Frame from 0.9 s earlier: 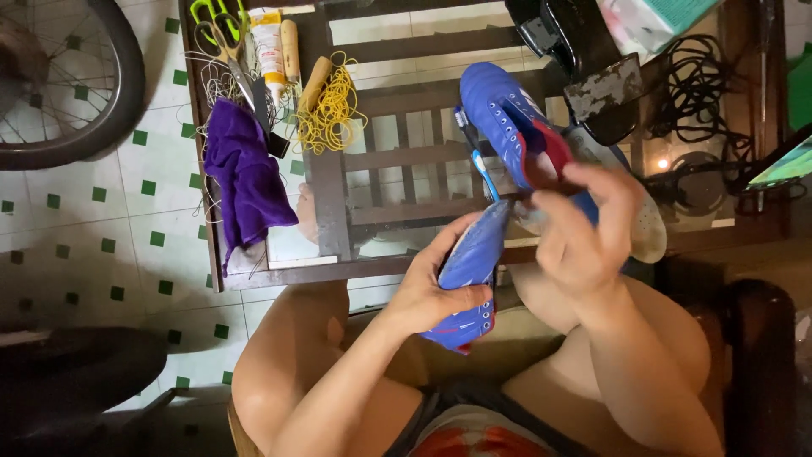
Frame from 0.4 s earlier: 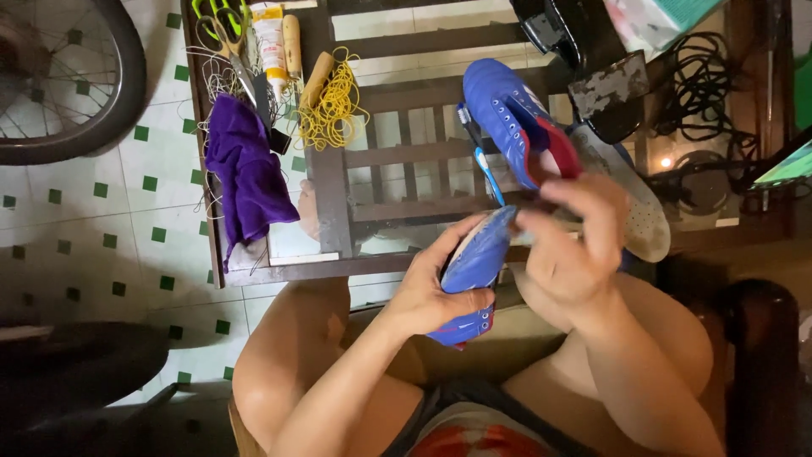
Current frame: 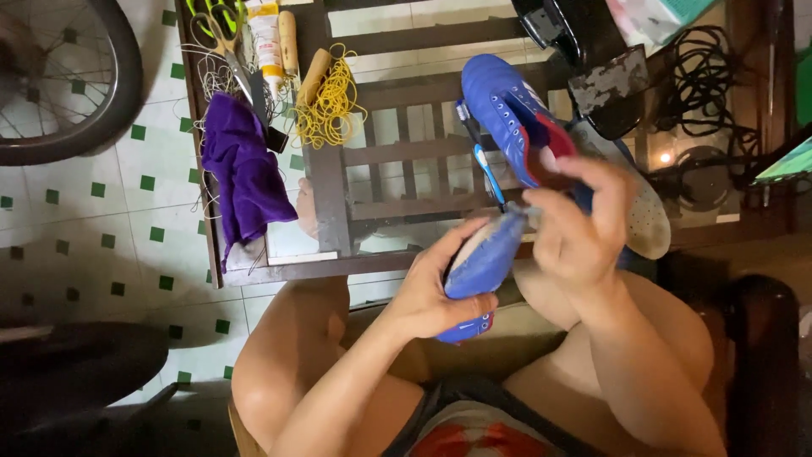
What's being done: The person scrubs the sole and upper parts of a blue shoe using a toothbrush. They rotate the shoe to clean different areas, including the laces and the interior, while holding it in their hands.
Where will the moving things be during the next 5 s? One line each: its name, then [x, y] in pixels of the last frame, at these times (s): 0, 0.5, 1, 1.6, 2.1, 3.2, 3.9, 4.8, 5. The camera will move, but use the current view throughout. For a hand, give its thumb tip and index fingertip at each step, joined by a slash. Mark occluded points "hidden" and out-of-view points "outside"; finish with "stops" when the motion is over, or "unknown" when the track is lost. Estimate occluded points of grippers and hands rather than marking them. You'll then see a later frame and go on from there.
blue soccer shoe with red trim: [480, 272] [468, 269] [459, 275] [455, 278] stops
small thin scrubbing tool: [533, 213] [526, 246] [499, 241] [497, 249] [506, 225] [509, 216] [511, 217] [510, 213] [485, 254]
left hand: [495, 303]/[490, 221] [494, 290]/[478, 213] [488, 285]/[454, 216] [478, 284]/[442, 214] [484, 285]/[449, 219] [487, 287]/[453, 224] [487, 288]/[458, 226] [489, 290]/[461, 225] [481, 285]/[456, 221]
right hand: [547, 198]/[531, 200] [517, 233]/[528, 225] [485, 220]/[504, 213] [478, 231]/[499, 224] [483, 216]/[501, 206] [494, 210]/[519, 196] [489, 218]/[507, 209] [492, 208]/[509, 203] [472, 235]/[490, 229]

